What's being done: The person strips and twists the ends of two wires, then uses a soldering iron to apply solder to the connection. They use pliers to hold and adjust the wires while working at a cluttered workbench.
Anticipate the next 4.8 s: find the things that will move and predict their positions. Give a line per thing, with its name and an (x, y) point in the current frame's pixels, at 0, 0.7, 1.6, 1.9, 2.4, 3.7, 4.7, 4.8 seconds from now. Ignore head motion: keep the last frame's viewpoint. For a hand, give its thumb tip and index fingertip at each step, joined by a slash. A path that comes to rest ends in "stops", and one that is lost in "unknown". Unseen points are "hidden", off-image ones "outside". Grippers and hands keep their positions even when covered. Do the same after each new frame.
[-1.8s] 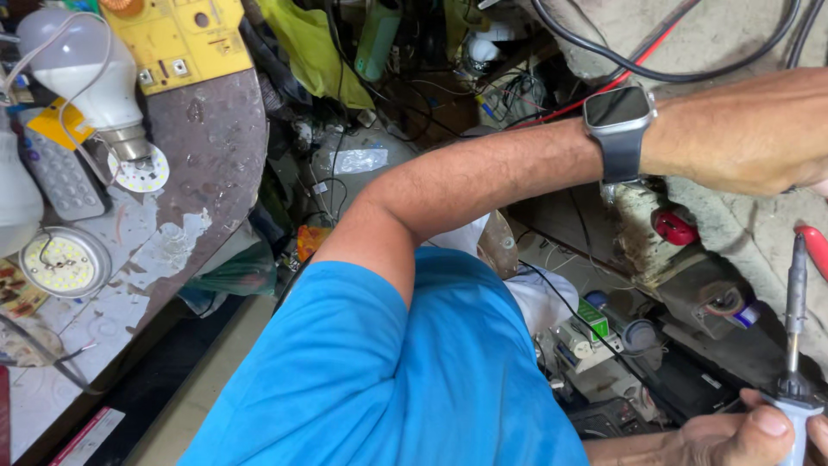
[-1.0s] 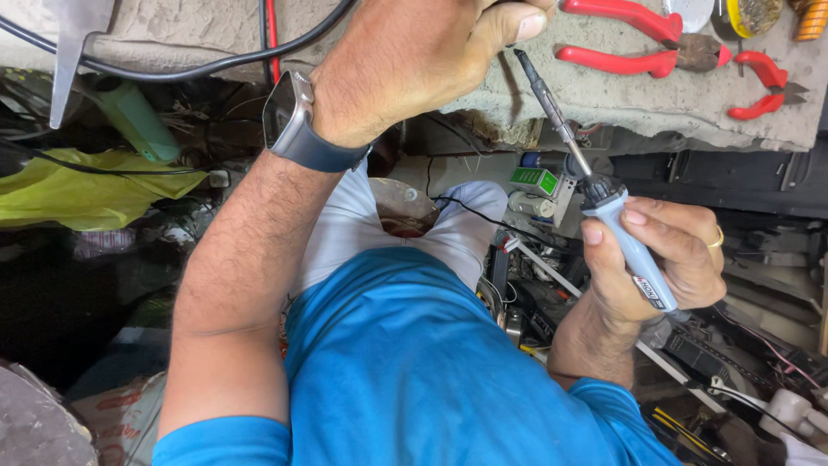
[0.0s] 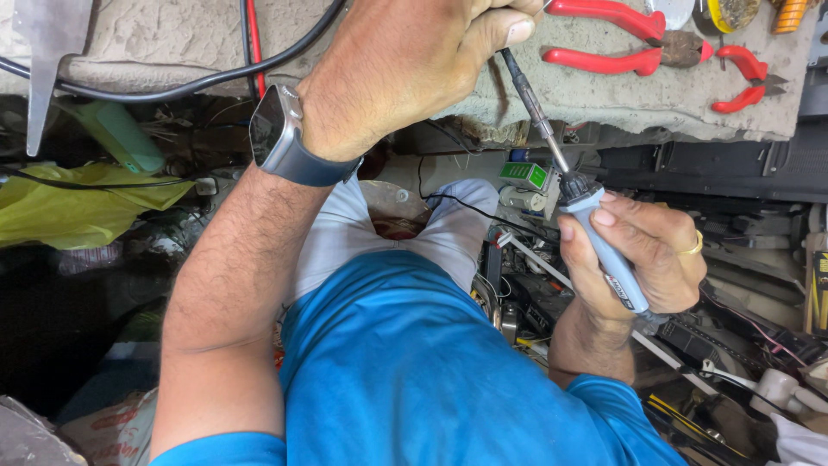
soldering iron with light blue handle: (578, 197) (577, 200) (567, 205) (579, 195) (573, 200) (582, 198) (589, 51) (582, 39)
left hand: (519, 28)/(528, 9) (524, 33)/(528, 9) (519, 28)/(502, 20) (518, 29)/(523, 6) (520, 36)/(525, 12) (517, 39)/(522, 18) (503, 32)/(506, 25) (507, 31)/(508, 27)
right hand: (563, 218)/(605, 220) (560, 222)/(602, 219) (549, 227)/(578, 227) (565, 226)/(595, 214) (573, 229)/(593, 221) (596, 232)/(594, 216) (500, 83)/(597, 32) (492, 76)/(591, 19)

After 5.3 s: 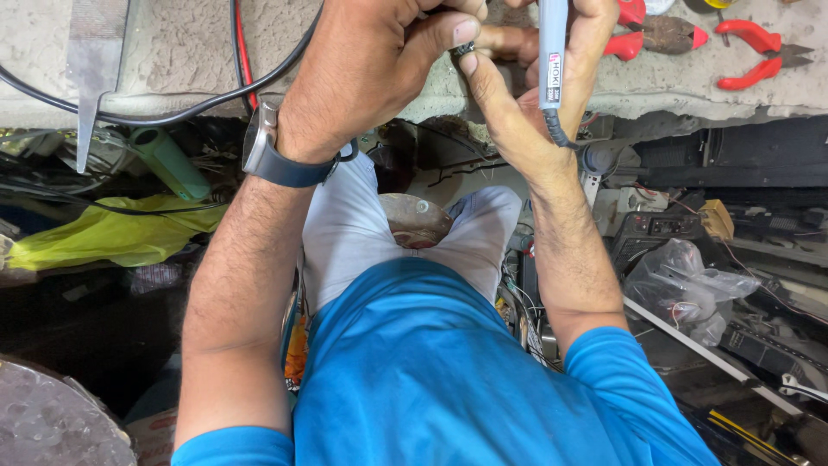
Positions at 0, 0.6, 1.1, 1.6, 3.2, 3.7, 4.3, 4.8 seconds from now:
soldering iron with light blue handle: (552, 23) (555, 0) outside outside (562, 22) (755, 94) (734, 211) (740, 146)
black cable with small connector end: (463, 48) (466, 38) (474, 31) (479, 32) (468, 32) (460, 14) (455, 31) (490, 21)
thin silver solder wire: hidden outside hidden hidden hidden hidden (442, 24) (470, 23)
left hand: (462, 27)/(467, 16) (457, 29)/(461, 19) (453, 33)/(462, 20) (457, 33)/(462, 18) (449, 23)/(440, 14) (434, 1)/outside (415, 28)/(422, 25) (438, 14)/(447, 10)
right hand: (471, 56)/outside (463, 46)/outside (464, 43)/outside (473, 51)/outside (485, 41)/outside (709, 135)/(775, 115) (761, 228)/(710, 219) (632, 137)/(646, 137)

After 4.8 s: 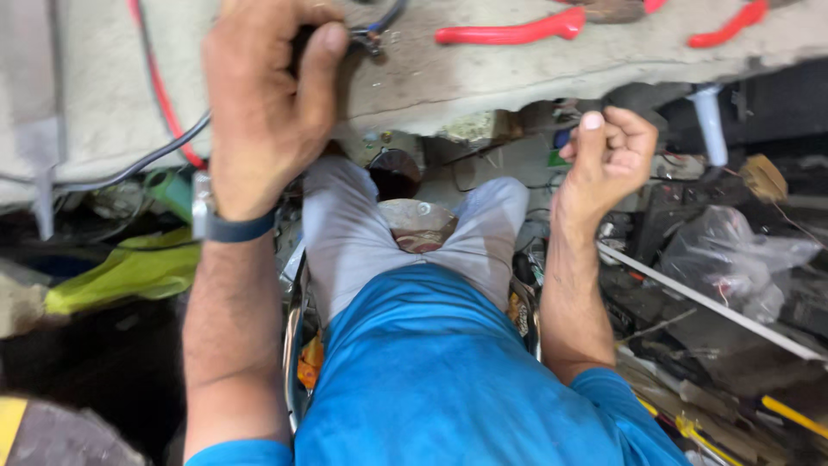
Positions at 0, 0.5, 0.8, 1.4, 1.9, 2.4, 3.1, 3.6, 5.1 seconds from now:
large red-handled combination pliers: (569, 13) (569, 13) (569, 13) (565, 33) (587, 87) (539, 38) (535, 41) (527, 40) (522, 73)
black cable with small connector end: (370, 40) (380, 56) (394, 58) (380, 45) (393, 35) (386, 37) (403, 46) (439, 11) (448, 22)
piece of red tape: (653, 5) (653, 5) (653, 5) (580, 10) (523, 13) (451, 54) (442, 25) (437, 19) (431, 46)
thin silver solder wire: (350, 49) (363, 48) (375, 66) (369, 42) hidden hidden hidden hidden (441, 21)
left hand: (316, 44)/(320, 39) (341, 43)/(335, 39) (358, 58)/(353, 56) (347, 24)/(348, 27) (358, 18)/(351, 52) (349, 29)/(352, 51) (358, 46)/(365, 59) (417, 1)/(409, 12) (419, 9)/(415, 18)
right hand: (593, 116)/(610, 114) (438, 88)/(457, 62) (396, 79)/(412, 22) (480, 84)/(516, 78) (629, 118)/(643, 104) (557, 33)/(591, 0) (570, 107)/(602, 30) (579, 101)/(568, 17) (554, 120)/(605, 41)

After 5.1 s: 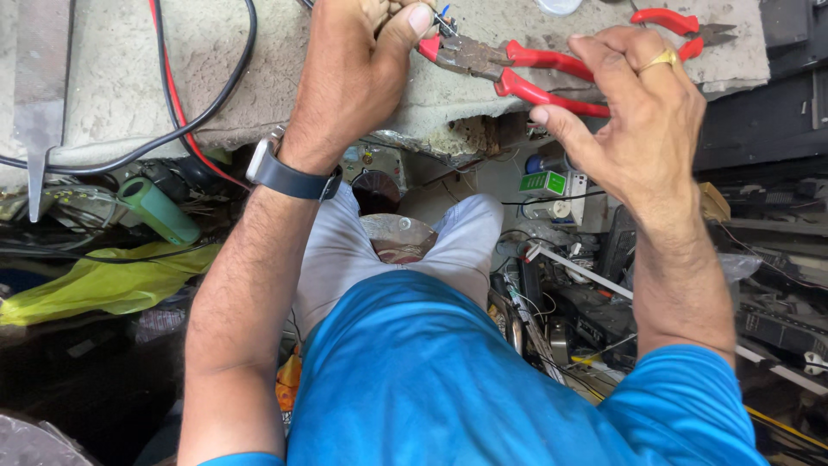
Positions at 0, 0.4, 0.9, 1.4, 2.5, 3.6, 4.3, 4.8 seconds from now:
large red-handled combination pliers: (510, 69) (511, 69) (511, 69) (515, 54) (503, 211) (477, 224) (458, 264) (461, 249)
black cable with small connector end: (445, 26) (451, 39) (434, 31) (382, 26) hidden hidden hidden hidden
piece of red tape: (428, 48) (432, 48) (432, 48) (430, 40) (490, 144) (503, 178) (465, 235) (484, 218)
thin silver solder wire: (442, 19) (449, 33) outside outside hidden hidden hidden hidden
left hand: (421, 13)/(416, 22) (431, 20)/(431, 27) (423, 20)/outside (365, 29)/(365, 9) (469, 164)/(466, 134) (451, 253)/(449, 230) (465, 310)/(437, 288) (481, 254)/(448, 196)
right hand: (535, 116)/(577, 45) (456, 63)/(473, 16) outside (511, 111)/(556, 30) (517, 261)/(471, 247) (440, 261)/(439, 259) (445, 287)/(475, 301) (457, 265)/(471, 289)

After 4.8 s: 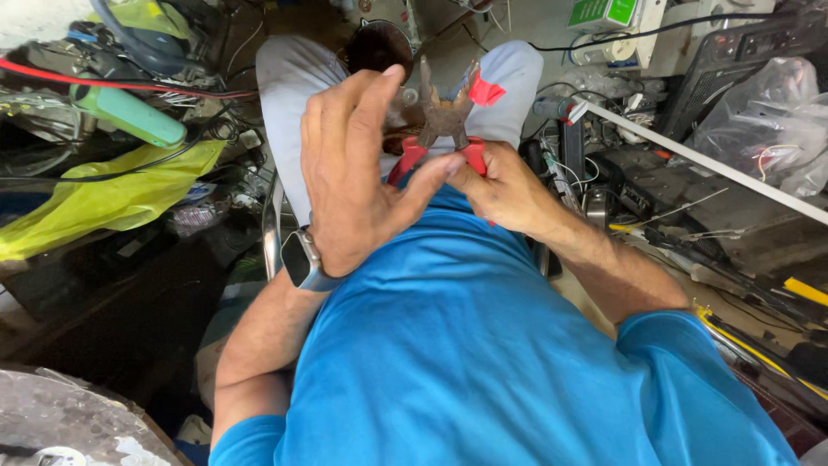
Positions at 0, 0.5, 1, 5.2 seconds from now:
large red-handled combination pliers: (444, 145) (410, 81) (509, 124) hidden
piece of red tape: (484, 91) (457, 102) (227, 151) hidden
left hand: (458, 162)/(398, 80) (469, 155)/(472, 132) (220, 167)/(212, 146) unknown
right hand: (443, 165)/(465, 191) (436, 168)/(440, 154) (519, 181)/(507, 153) outside

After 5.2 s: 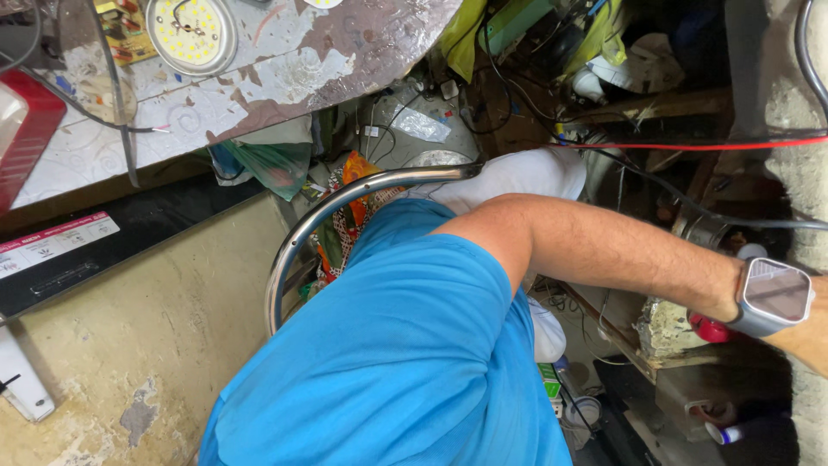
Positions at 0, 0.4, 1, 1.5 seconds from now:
right hand: outside/(820, 384) outside outside/(815, 463) outside

